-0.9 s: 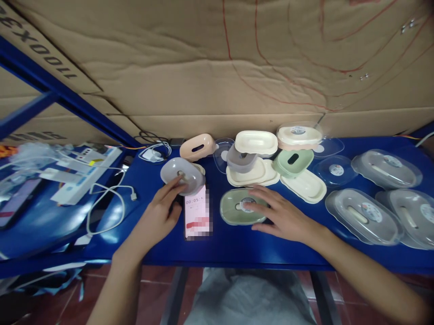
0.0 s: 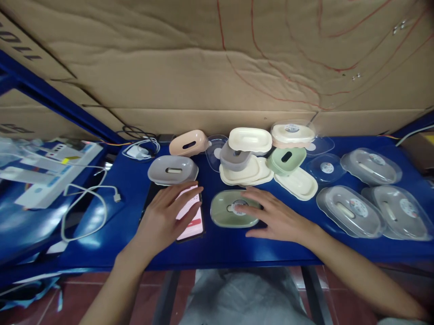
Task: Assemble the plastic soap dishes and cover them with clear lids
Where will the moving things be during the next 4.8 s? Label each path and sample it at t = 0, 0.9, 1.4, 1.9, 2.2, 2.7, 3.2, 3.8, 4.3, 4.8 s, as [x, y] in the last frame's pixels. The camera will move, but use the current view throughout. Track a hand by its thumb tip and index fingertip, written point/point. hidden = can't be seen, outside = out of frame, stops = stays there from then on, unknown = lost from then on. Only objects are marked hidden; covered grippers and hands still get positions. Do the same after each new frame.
green soap dish with clear lid: [235, 209] outside [427, 196] stops
green slotted soap tray: [286, 159] [286, 159] [286, 159] [286, 159] [289, 182] [237, 203] [240, 207] [237, 199] stops
cream soap dish base: [239, 170] [239, 170] [239, 170] [243, 171] [246, 195] [240, 217] [241, 218] hidden hidden hidden
clear lid with round sticker: [293, 131] [293, 131] [293, 131] [293, 131] [293, 131] [293, 131] [293, 131] [293, 131] [279, 164] [277, 173]
left hand: [195, 202]/[203, 188] [178, 194]/[185, 186] [186, 186]/[190, 182] [227, 185]/[230, 183] [227, 206]/[231, 204] [222, 212]/[231, 202] [231, 223]/[234, 218] [228, 213]/[231, 211] [229, 217]/[229, 211] [224, 212]/[228, 202]
right hand: [247, 230]/[235, 209] [419, 206]/outside [394, 210]/[408, 191] [278, 173]/[277, 162] [295, 189]/[290, 177] [263, 222]/[249, 221] [249, 231]/[238, 216] [248, 218]/[234, 207] [270, 190]/[265, 169] [272, 187]/[277, 161]

